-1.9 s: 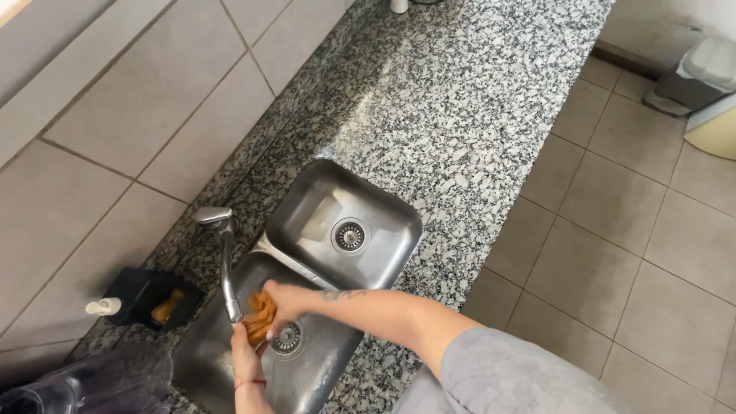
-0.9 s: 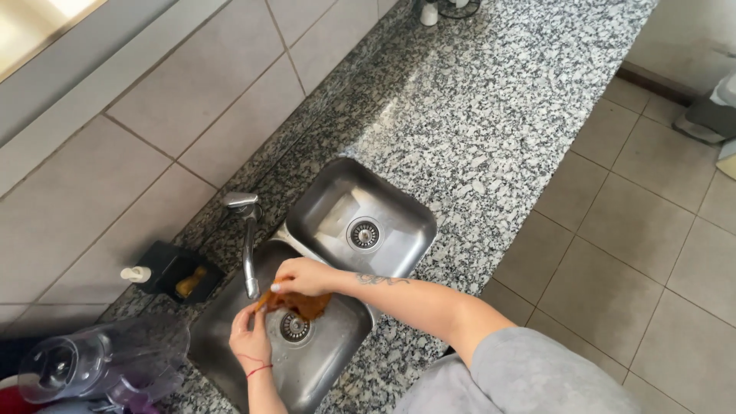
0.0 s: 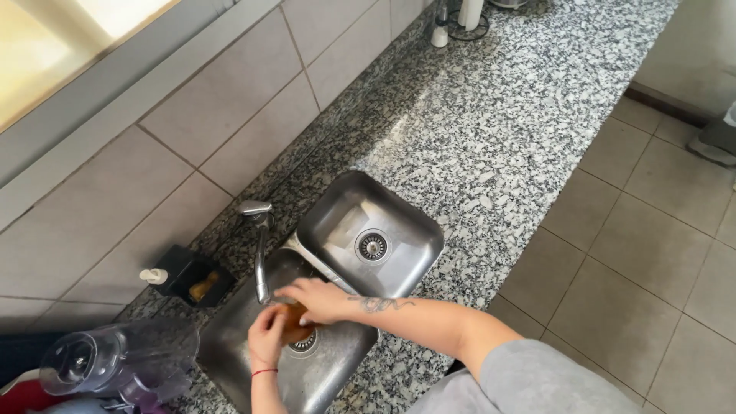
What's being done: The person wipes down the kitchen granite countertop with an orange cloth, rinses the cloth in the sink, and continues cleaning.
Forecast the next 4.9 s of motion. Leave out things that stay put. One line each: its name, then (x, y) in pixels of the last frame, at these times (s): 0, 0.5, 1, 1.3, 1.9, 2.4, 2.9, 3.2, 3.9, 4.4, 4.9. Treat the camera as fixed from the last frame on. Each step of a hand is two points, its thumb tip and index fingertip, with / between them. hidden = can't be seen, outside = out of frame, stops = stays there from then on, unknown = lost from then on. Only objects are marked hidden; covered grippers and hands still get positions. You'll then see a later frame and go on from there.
orange cloth: (294, 323) (298, 316) (294, 310) (286, 312) (293, 299) (261, 313) (280, 328) (276, 350) (271, 288) (267, 244) (295, 246)
left hand: (282, 316)/(283, 310) (289, 299)/(289, 298) (285, 324)/(282, 318) (246, 346)/(244, 341) (298, 315)/(283, 299) (263, 322)/(246, 311) (277, 337)/(280, 317) (264, 344)/(266, 346) (269, 363)/(271, 366) (290, 347)/(280, 347) (319, 333)/(314, 311)
right hand: (301, 315)/(284, 294) (302, 314)/(291, 295) (283, 269)/(277, 270) (305, 255)/(304, 262) (299, 292)/(299, 272) (266, 323)/(278, 322) (291, 356)/(287, 347) (283, 369)/(276, 347) (245, 342)/(244, 345) (286, 236)/(259, 232) (307, 267)/(295, 259)

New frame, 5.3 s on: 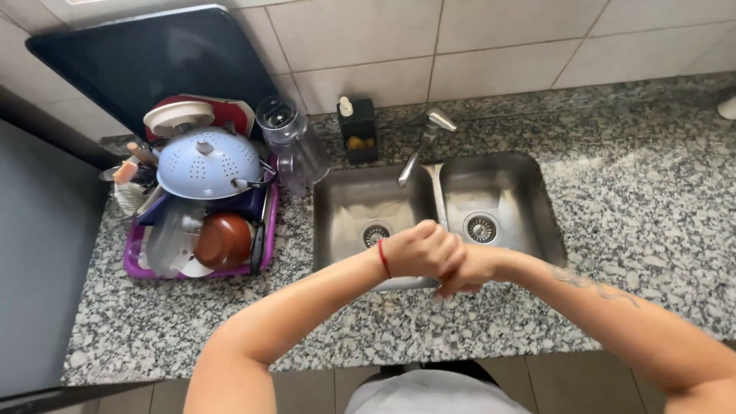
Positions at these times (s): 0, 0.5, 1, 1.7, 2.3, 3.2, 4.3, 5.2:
orange cloth: (446, 279) hidden hidden hidden (432, 190) (498, 199) (542, 259) (440, 254)
left hand: (446, 245)/(449, 249) (390, 189)/(392, 194) (384, 179)/(383, 184) (398, 190)/(395, 190) (435, 218)/(415, 191) (515, 183)/(519, 174) (522, 258)/(525, 211) (309, 251)/(303, 246)
right hand: (437, 293)/(455, 287) (403, 203)/(410, 186) (397, 187)/(403, 175) (410, 189)/(414, 178) (453, 190)/(454, 185) (508, 118)/(517, 109) (530, 228)/(528, 224) (599, 250)/(593, 257)

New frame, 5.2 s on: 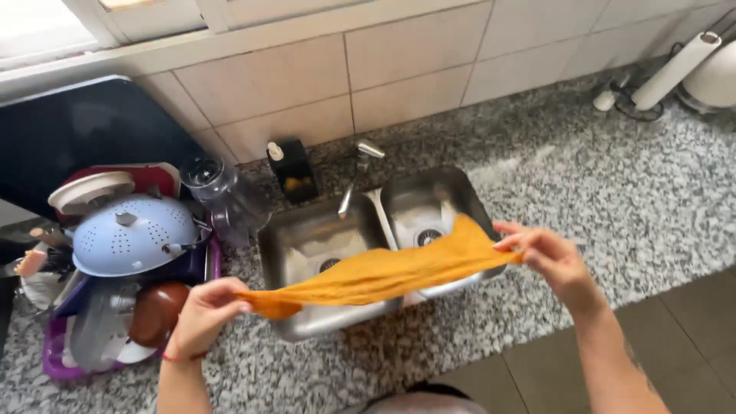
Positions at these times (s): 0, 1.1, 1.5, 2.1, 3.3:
orange cloth: (385, 274) (396, 331) (439, 311) (427, 351) (236, 323)
left hand: (255, 298)/(249, 293) (339, 284)/(346, 284) (390, 387)/(401, 391) (377, 395)/(374, 377) outside
right hand: (521, 242)/(518, 249) (456, 269)/(468, 259) (528, 373)/(507, 371) (448, 346)/(435, 319) (217, 331)/(218, 305)

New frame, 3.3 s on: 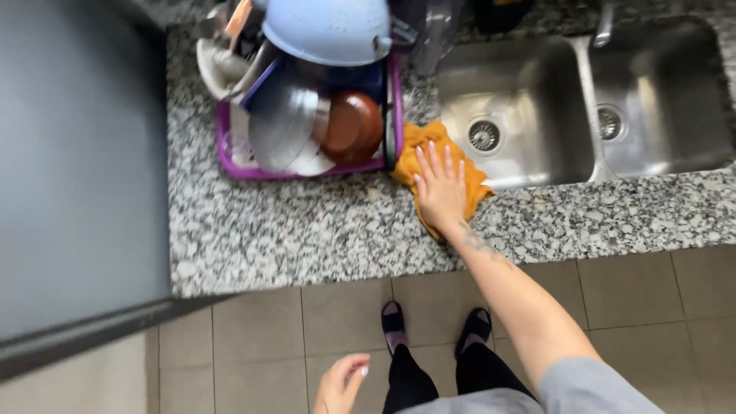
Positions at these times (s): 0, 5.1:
orange cloth: (437, 173) outside
right hand: (414, 177)/(416, 150) outside

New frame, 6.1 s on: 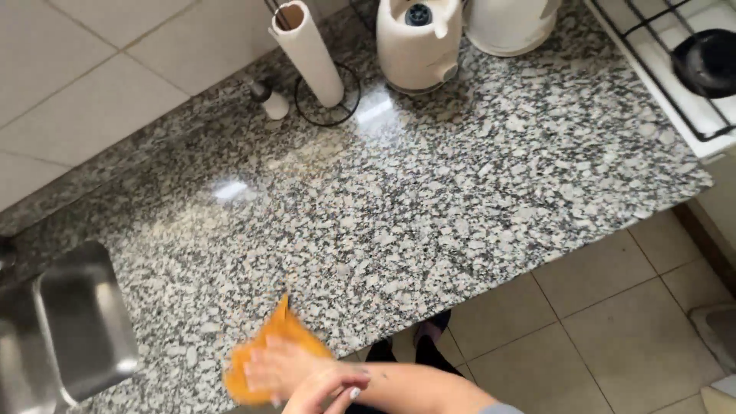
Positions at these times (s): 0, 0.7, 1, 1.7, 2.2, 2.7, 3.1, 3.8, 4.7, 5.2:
orange cloth: (276, 351) (448, 254) (351, 326) (103, 398) (125, 298) (241, 291) (249, 281) (215, 304) (217, 286) (215, 350)
left hand: (356, 381)/(363, 371) (339, 343)/(347, 323) (309, 334)/(310, 324) (73, 387)/(60, 391) (85, 358)/(73, 368) (201, 303)/(199, 297) (219, 279)/(204, 280) (198, 365)/(187, 367) (188, 311)/(166, 305) (181, 381)/(175, 370)
right hand: (286, 312)/(250, 319) (413, 255)/(417, 228) (339, 288)/(339, 301) (207, 340)/(185, 302) (170, 276)/(127, 288) (268, 263)/(274, 253) (258, 260)/(257, 250) (266, 320)/(259, 309) (229, 277)/(226, 252) (231, 336)/(222, 326)

